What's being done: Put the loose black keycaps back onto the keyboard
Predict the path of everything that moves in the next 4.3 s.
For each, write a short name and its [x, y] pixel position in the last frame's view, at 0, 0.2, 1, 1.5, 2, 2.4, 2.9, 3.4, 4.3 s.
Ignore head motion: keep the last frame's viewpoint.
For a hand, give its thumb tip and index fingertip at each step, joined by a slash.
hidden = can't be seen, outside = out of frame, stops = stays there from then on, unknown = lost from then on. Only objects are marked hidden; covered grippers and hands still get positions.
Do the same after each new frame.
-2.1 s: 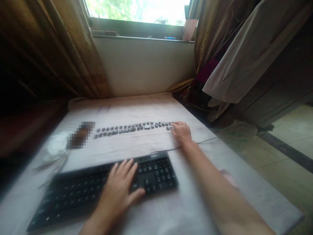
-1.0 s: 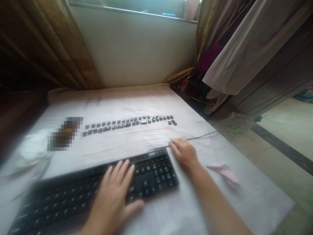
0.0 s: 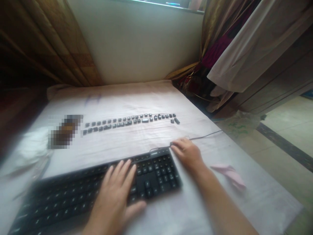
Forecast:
small black keycap: [171, 144] [172, 144] [162, 164] [162, 161] [162, 161] [161, 162] hidden hidden hidden
small black keycap: [172, 121] [172, 121] [172, 121] [172, 121] [172, 121] [172, 121] [172, 121] [172, 121] [172, 141]
right hand: [173, 146]/[171, 144] [173, 146]/[172, 144] [165, 164]/[162, 166] [164, 161]/[162, 165] [163, 162]/[163, 165] [164, 163]/[163, 166] [166, 159]/[163, 163] [175, 123]/[173, 119] [173, 142]/[169, 139]

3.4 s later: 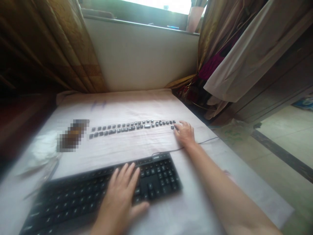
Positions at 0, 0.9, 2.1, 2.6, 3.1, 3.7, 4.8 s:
small black keycap: [172, 127] [173, 145] [167, 164] [167, 163] stops
right hand: [175, 129]/[173, 125] [173, 147]/[170, 144] [169, 166]/[169, 173] [172, 166]/[170, 170] [171, 166]/[166, 166] [172, 165]/[166, 165] [173, 164]/[169, 166]

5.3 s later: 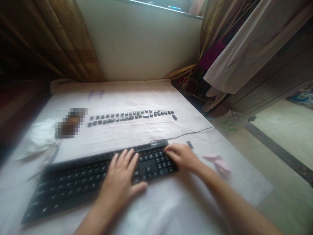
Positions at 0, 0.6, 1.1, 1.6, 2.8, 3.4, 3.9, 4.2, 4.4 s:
long black keycap: [175, 117] [175, 117] [175, 117] [175, 117] [174, 116] [174, 150] [171, 154] stops
right hand: [167, 151]/[163, 153] [167, 151]/[164, 152] [166, 151]/[163, 152] [173, 151]/[166, 150] [174, 119]/[175, 119] [173, 152]/[171, 150] [171, 157]/[170, 149] [173, 156]/[166, 150] [174, 158]/[166, 151]

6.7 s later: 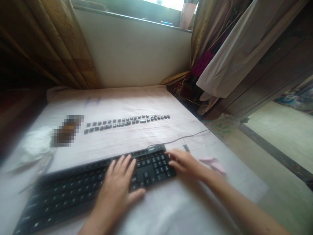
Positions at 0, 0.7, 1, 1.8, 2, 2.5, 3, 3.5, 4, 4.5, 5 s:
black keyboard: [100, 187] [100, 187] [100, 187] [100, 187] [100, 187] [100, 187] [100, 187] [100, 187] [100, 187] [100, 187] [127, 177]
left hand: [141, 187]/[136, 159] [141, 187]/[136, 159] [142, 187]/[136, 159] [141, 185]/[136, 159] [141, 185]/[135, 160] [141, 187]/[136, 160] [141, 186]/[136, 159] [141, 187]/[136, 160] [142, 187]/[137, 160] [35, 199]/[35, 183] [54, 189]/[57, 177]
right hand: [171, 162]/[164, 155] [172, 162]/[164, 156] [171, 162]/[165, 157] [170, 162]/[164, 155] [169, 159]/[164, 156] [170, 163]/[163, 156] [169, 149]/[170, 152] [168, 156]/[174, 157] [171, 132]/[173, 136] [170, 135]/[170, 137] [172, 136]/[171, 139]

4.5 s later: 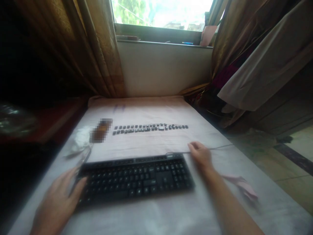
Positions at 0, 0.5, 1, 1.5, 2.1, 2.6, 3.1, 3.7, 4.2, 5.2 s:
black keyboard: [133, 178] [150, 176] [159, 168] stops
small black keycap: [114, 133] [114, 133] [114, 133] [113, 133] [119, 153] [124, 169] [123, 170] [117, 163] stops
left hand: [81, 179]/[81, 167] [94, 175]/[95, 166] [109, 153]/[112, 148] [112, 134]/[115, 133] [115, 156]/[117, 153] [119, 174]/[123, 169] [121, 173]/[124, 167] [109, 165]/[112, 163] [111, 167]/[115, 164] [111, 165]/[115, 164]
right hand: [189, 144]/[188, 146] [192, 146]/[190, 149] [185, 137]/[183, 137] [152, 153]/[147, 152] [142, 161]/[136, 159] [126, 173]/[124, 170] [126, 173]/[123, 170] [119, 165]/[117, 162] stops

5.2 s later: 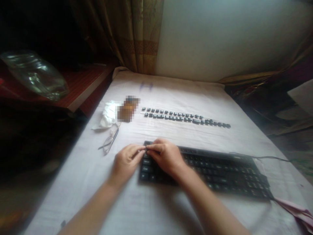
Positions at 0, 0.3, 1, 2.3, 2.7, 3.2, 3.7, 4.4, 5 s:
small black keycap: [146, 115] [146, 115] [146, 115] [146, 115] [146, 115] [145, 115] [153, 150] stops
left hand: [143, 151]/[146, 150] [142, 151]/[146, 149] [142, 151]/[146, 149] [140, 149]/[144, 147] [137, 145]/[141, 144] [138, 145]/[143, 145] [141, 148]/[144, 146] [140, 156]/[151, 149] [140, 156]/[151, 150]
right hand: [148, 151]/[145, 149] [148, 151]/[144, 150] [147, 152]/[143, 149] [161, 146]/[152, 144] [153, 118]/[151, 117] [146, 115]/[147, 116] [156, 152]/[152, 149] [155, 149]/[153, 152] [153, 147]/[152, 150]

